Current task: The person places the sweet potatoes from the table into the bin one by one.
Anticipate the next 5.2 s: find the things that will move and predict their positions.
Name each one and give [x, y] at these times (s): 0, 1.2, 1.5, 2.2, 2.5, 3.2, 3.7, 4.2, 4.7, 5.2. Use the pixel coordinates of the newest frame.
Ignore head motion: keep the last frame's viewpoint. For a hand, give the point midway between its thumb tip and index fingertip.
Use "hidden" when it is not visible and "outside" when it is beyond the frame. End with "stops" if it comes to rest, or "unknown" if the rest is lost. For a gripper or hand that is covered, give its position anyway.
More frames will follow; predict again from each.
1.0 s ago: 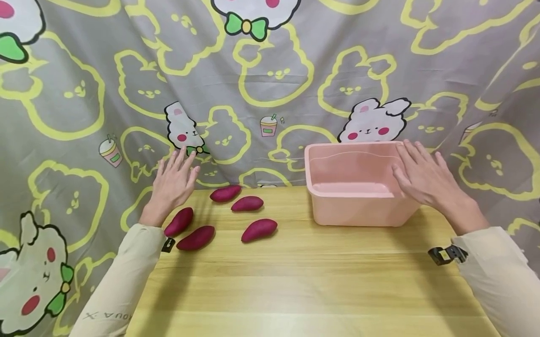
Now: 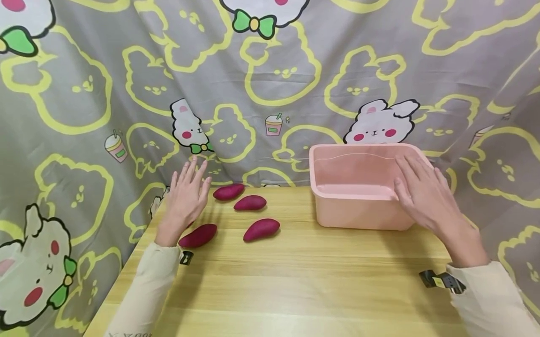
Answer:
purple sweet potato: [262, 229] [262, 229] [262, 229] [263, 227] [264, 229] [263, 228] [260, 224] [257, 219] [257, 208] [259, 199]
left hand: [207, 169] [238, 196] [254, 206] [271, 224] [272, 227] [269, 227] [265, 223] [262, 218] [262, 207] [264, 197]
right hand: [402, 167] [375, 194] [377, 196] stops

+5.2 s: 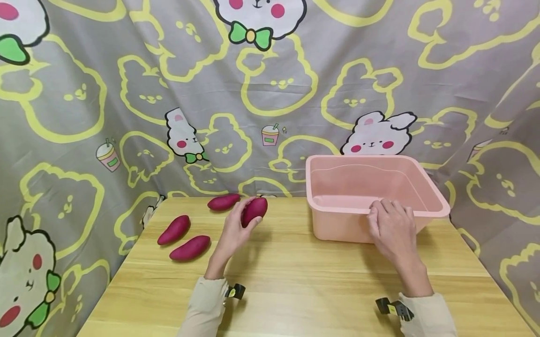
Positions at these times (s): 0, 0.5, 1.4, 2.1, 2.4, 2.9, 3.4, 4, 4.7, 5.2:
purple sweet potato: [253, 212] [255, 208] [263, 200] [272, 194] [277, 190] [280, 188] [289, 187] [302, 184] [315, 185] [325, 188]
left hand: [258, 209] [257, 205] [265, 198] [273, 193] [277, 189] [280, 188] [288, 187] [299, 184] [312, 185] [321, 187]

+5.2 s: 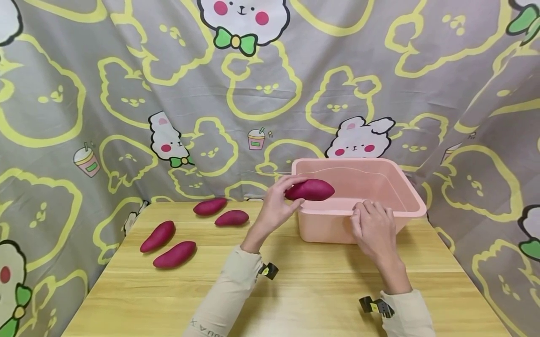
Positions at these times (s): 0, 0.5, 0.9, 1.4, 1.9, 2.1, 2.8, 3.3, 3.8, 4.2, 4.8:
purple sweet potato: [310, 191] [317, 195] [320, 199] [317, 201] [310, 206] [307, 203] [321, 200] stops
left hand: [306, 190] [314, 194] [317, 197] [316, 198] [316, 200] [317, 201] [303, 199] [282, 203] [257, 199] [247, 200] [241, 202]

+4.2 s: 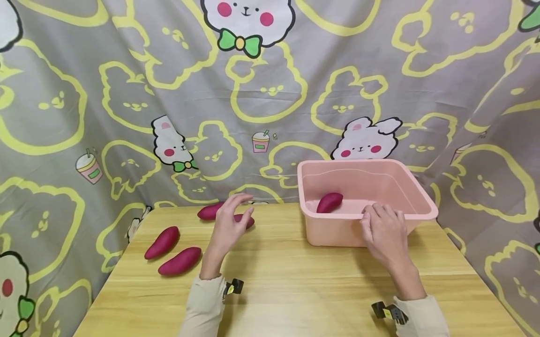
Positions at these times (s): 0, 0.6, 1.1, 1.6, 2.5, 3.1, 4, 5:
purple sweet potato: [239, 222] [239, 222] [239, 222] [239, 222] [240, 222] [238, 221] [236, 216] [235, 211]
left hand: [253, 204] [247, 206] [241, 210] [243, 216] [240, 222] [240, 221] [237, 216] [236, 211]

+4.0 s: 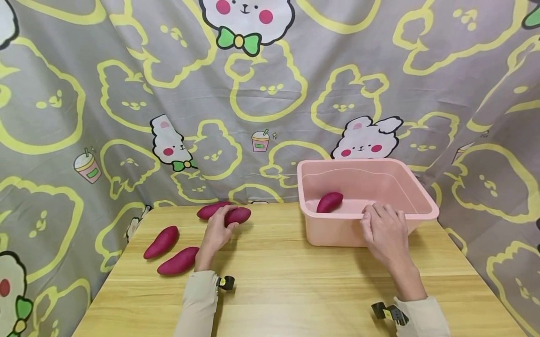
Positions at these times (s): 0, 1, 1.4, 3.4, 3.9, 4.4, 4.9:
purple sweet potato: [235, 216] [234, 210] [234, 209] [234, 200] [236, 198] [241, 199] [245, 198]
left hand: [237, 216] [236, 210] [236, 208] [237, 199] [237, 198] [242, 198] [247, 196]

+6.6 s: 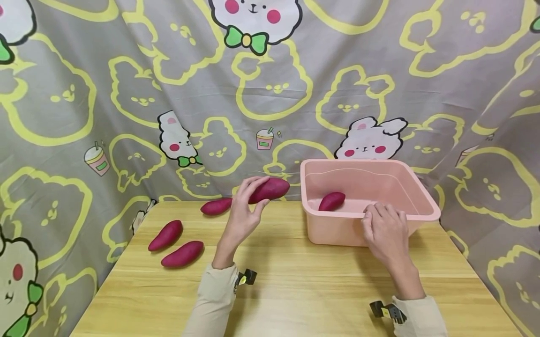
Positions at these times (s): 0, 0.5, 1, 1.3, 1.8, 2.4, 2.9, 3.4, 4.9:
purple sweet potato: [268, 190] [276, 191] [283, 189] [287, 188] [294, 189] [305, 190] [313, 191] [321, 194] [326, 202]
left hand: [270, 189] [277, 189] [283, 188] [287, 188] [294, 187] [303, 189] [309, 191] [318, 193] [328, 201]

